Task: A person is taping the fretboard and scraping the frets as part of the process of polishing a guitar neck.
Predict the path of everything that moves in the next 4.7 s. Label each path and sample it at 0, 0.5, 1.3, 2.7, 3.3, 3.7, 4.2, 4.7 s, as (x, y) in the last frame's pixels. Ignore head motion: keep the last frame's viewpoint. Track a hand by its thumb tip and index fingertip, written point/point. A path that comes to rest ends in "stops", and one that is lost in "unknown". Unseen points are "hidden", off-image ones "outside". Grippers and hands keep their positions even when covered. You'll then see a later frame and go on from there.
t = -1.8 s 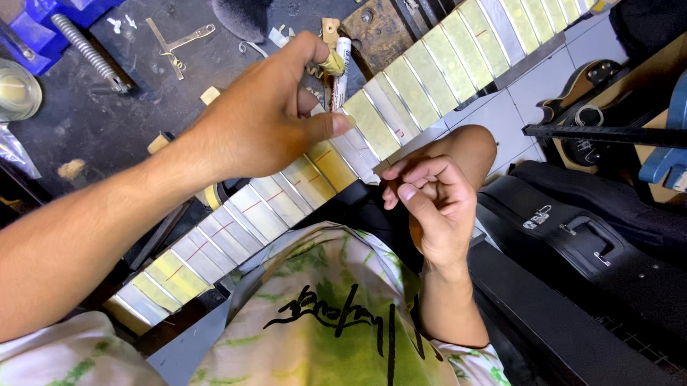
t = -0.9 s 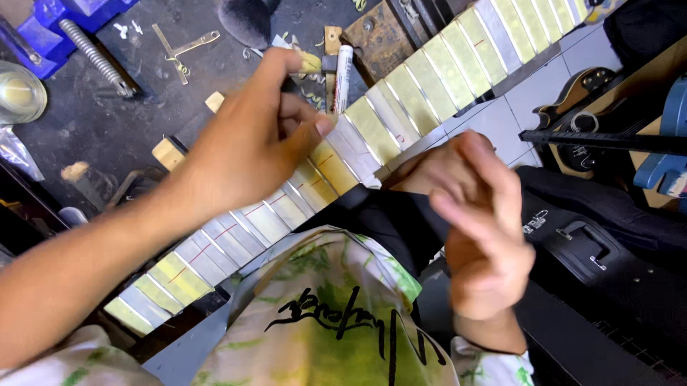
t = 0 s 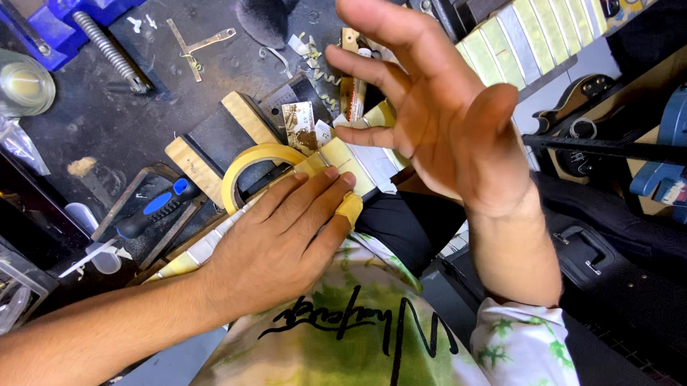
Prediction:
flat metal scraper blade: hidden hidden hidden (371, 156) (379, 173) (394, 214) (409, 199) (405, 199)
left hand: (334, 228)/(338, 221) (340, 225)/(342, 218) (351, 224)/(340, 229) (339, 211)/(335, 215) (341, 209)/(340, 211) (342, 209)/(338, 211) (352, 217)/(342, 219) (355, 223)/(342, 221)
right hand: (513, 102)/(357, 16) (559, 265)/(490, 151) (453, 159)/(449, 162) (397, 180)/(392, 153) (426, 201)/(398, 184) (445, 231)/(409, 218) (438, 215)/(428, 197) (427, 217)/(421, 194)

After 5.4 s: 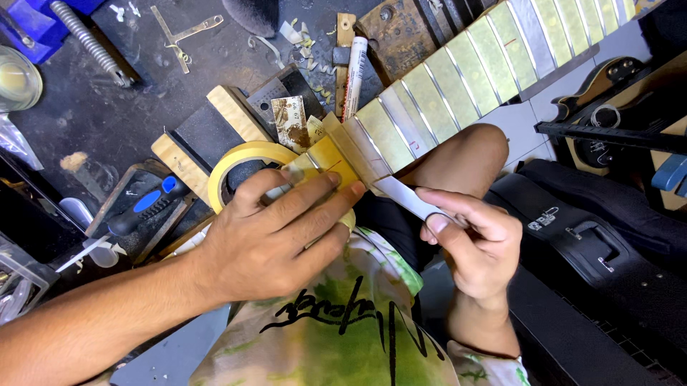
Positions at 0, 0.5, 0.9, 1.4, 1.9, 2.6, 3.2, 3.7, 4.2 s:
flat metal scraper blade: (406, 198) (382, 236) (410, 199) (409, 192) (406, 195) (378, 158) (408, 181) (456, 168) (459, 166)
left hand: (343, 227)/(331, 230) (348, 225)/(334, 227) (349, 224)/(332, 228) (344, 222)/(333, 225) (346, 224)/(335, 227) (310, 201)/(307, 211) (354, 169)/(349, 138) (338, 153)/(312, 133) (252, 69)/(285, 99)
right hand: (430, 217)/(425, 193) (431, 241)/(392, 232) (440, 214)/(431, 194) (439, 212)/(434, 185) (432, 211)/(424, 185) (422, 186)/(409, 166) (454, 211)/(444, 203) (489, 201)/(479, 190) (487, 194)/(479, 185)

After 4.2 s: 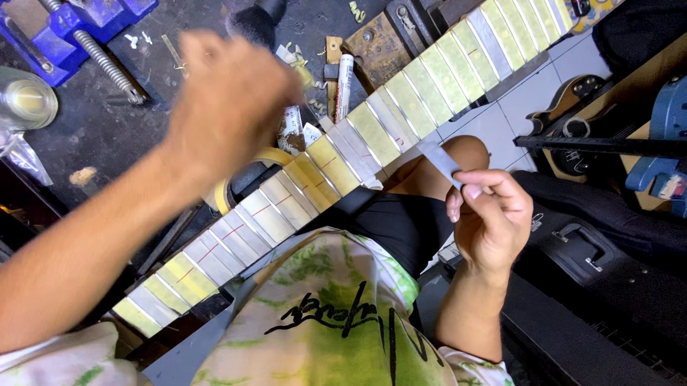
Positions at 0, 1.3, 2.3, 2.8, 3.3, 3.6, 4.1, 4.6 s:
flat metal scraper blade: (441, 163) (424, 142) (425, 136) hidden hidden hidden hidden hidden
left hand: (254, 82)/(284, 108) (358, 172)/(359, 113) (157, 279)/(80, 282) (152, 281)/(96, 269) (172, 283)/(134, 273) (183, 278)/(157, 273) (189, 282)/(166, 279) (130, 298)/(112, 286)
right hand: (468, 186)/(460, 178) (430, 158)/(430, 146) (441, 143)/(444, 134) (452, 144)/(458, 150) (323, 234)/(323, 224) (307, 252)/(300, 224) (292, 244)/(248, 193) (290, 271)/(279, 238)

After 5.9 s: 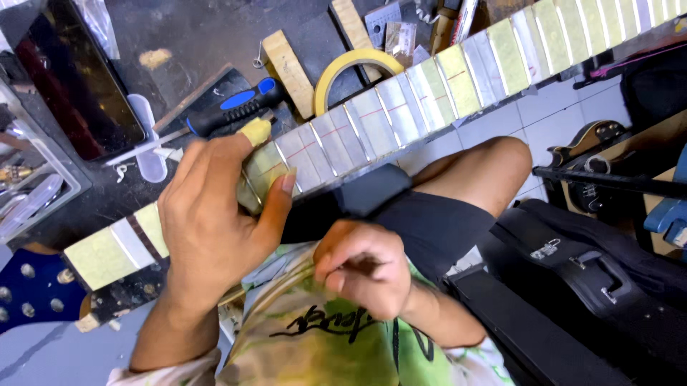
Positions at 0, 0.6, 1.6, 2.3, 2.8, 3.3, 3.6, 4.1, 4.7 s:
masking tape strip with red mark: (339, 140) (339, 140) (340, 143) (336, 133) (327, 91) (341, 104) (350, 113) (370, 73) (393, 196)
plain masking tape strip: hidden hidden hidden hidden (314, 100) (324, 87) (332, 78) (348, 59) (379, 191)
left hand: (284, 168)/(256, 150) (282, 167)/(254, 148) (283, 171)/(258, 149) (366, 165)/(360, 173) (313, 64)/(291, 86) unknown
right hand: (325, 275)/(327, 267) (366, 164)/(367, 169) (381, 171)/(379, 176) (419, 192)/(414, 196) (448, 197)/(443, 202) (421, 203)/(419, 207) (415, 201)/(416, 204) (422, 207)/(424, 209) (421, 233)/(421, 196)

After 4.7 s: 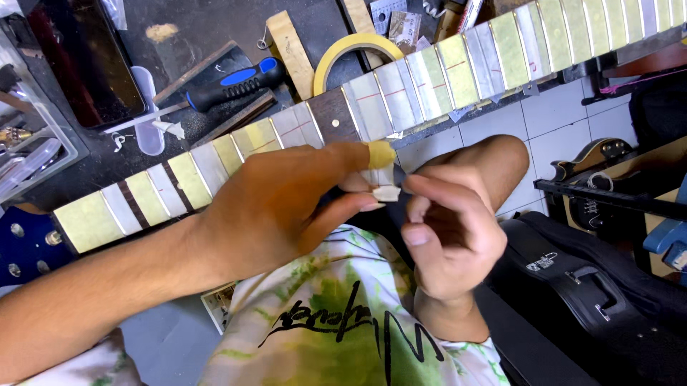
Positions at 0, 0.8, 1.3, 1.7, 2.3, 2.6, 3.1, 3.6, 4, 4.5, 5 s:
masking tape strip with red mark: (383, 180) (405, 206) (422, 220) (403, 184) (349, 153) (345, 121) (344, 122) (345, 121) (346, 126) (343, 127) (338, 120)
plain masking tape strip: (371, 178) (358, 189) (281, 114) (291, 162) (287, 166) stops
left hand: (373, 204)/(367, 179) (336, 170)/(323, 116) (262, 114)/(246, 97) (309, 226)/(288, 205) (347, 125)/(336, 71) (340, 75)/(321, 34) (338, 77)/(316, 29) (335, 83)/(299, 40) (340, 100)/(310, 66) (337, 107)/(320, 81) (349, 150)/(341, 134)
right hand: (408, 217)/(411, 182) (449, 232)/(449, 231) (473, 237)/(478, 238) (435, 230)/(428, 219) (363, 189)/(385, 173) (365, 156)/(391, 142) (364, 155)/(395, 147) (388, 171)/(419, 156) (404, 180)/(433, 164) (407, 180)/(435, 164) (395, 183)/(420, 165)

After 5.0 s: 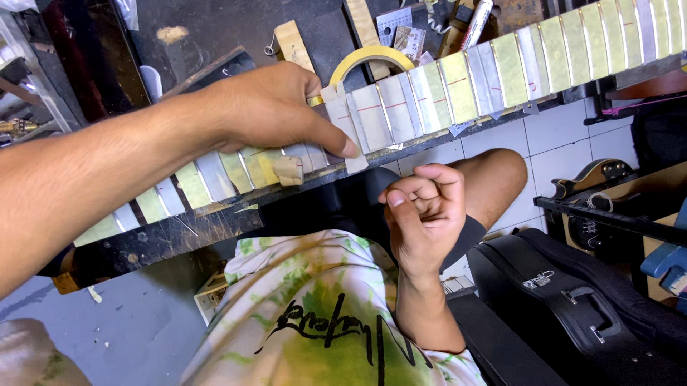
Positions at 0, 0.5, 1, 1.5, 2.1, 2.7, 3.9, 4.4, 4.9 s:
flat metal scraper blade: (530, 108) (530, 108) (530, 108) (530, 108) (529, 103) (401, 145) (311, 100) (313, 97) (318, 117)
left hand: (351, 157)/(344, 141) (350, 157)/(338, 116) (338, 109)/(309, 92) (333, 97)/(298, 97) (329, 96)/(302, 96) (327, 112)/(294, 93) (331, 114)/(303, 91) (334, 117)/(301, 93) (335, 119)/(302, 93)
right hand: (395, 192)/(421, 176) (397, 194)/(420, 179) (402, 197)/(422, 180) (413, 192)/(430, 180) (533, 104)/(542, 115) (413, 175)/(434, 150) (352, 151)/(335, 125) (350, 149)/(336, 121) (352, 169)/(345, 139)

